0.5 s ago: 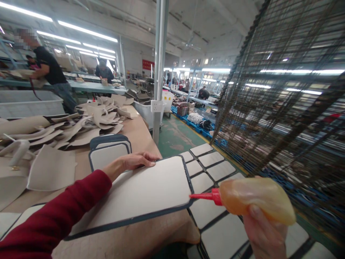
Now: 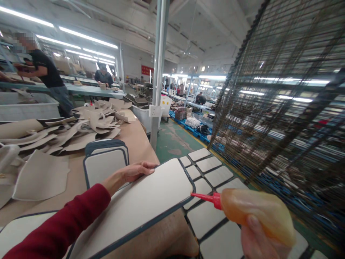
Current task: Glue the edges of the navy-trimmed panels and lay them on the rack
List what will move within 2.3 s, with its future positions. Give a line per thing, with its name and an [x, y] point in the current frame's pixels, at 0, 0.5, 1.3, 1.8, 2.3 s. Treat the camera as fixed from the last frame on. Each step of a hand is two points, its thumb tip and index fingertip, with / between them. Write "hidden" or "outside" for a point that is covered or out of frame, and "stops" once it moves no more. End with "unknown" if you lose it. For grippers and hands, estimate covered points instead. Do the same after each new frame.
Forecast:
navy-trimmed white panel: [137, 205] [148, 205] [149, 207] stops
amber glue bottle with red nozzle: [253, 212] [248, 205] [232, 195] [234, 192] [230, 196]
right hand: [245, 207]/[264, 201] [242, 203]/[256, 198] [229, 193]/[237, 187] [232, 190]/[242, 183] [228, 194]/[237, 183]

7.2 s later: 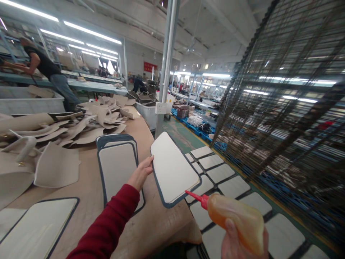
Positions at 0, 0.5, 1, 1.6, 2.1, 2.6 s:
navy-trimmed white panel: [172, 168] [177, 164] [178, 165] [181, 165] [183, 174] [181, 185]
amber glue bottle with red nozzle: [233, 219] [228, 220] [271, 214] [253, 212] [272, 209] [261, 174]
left hand: [156, 156]/[158, 153] [159, 153]/[161, 150] [160, 152]/[159, 147] [163, 153]/[164, 149] [168, 150]/[168, 144] [180, 154]/[180, 147]
right hand: [221, 219]/[247, 218] [219, 220]/[242, 217] [259, 209]/[270, 206] [249, 210]/[258, 208] [281, 205]/[273, 197] [259, 177]/[271, 167]

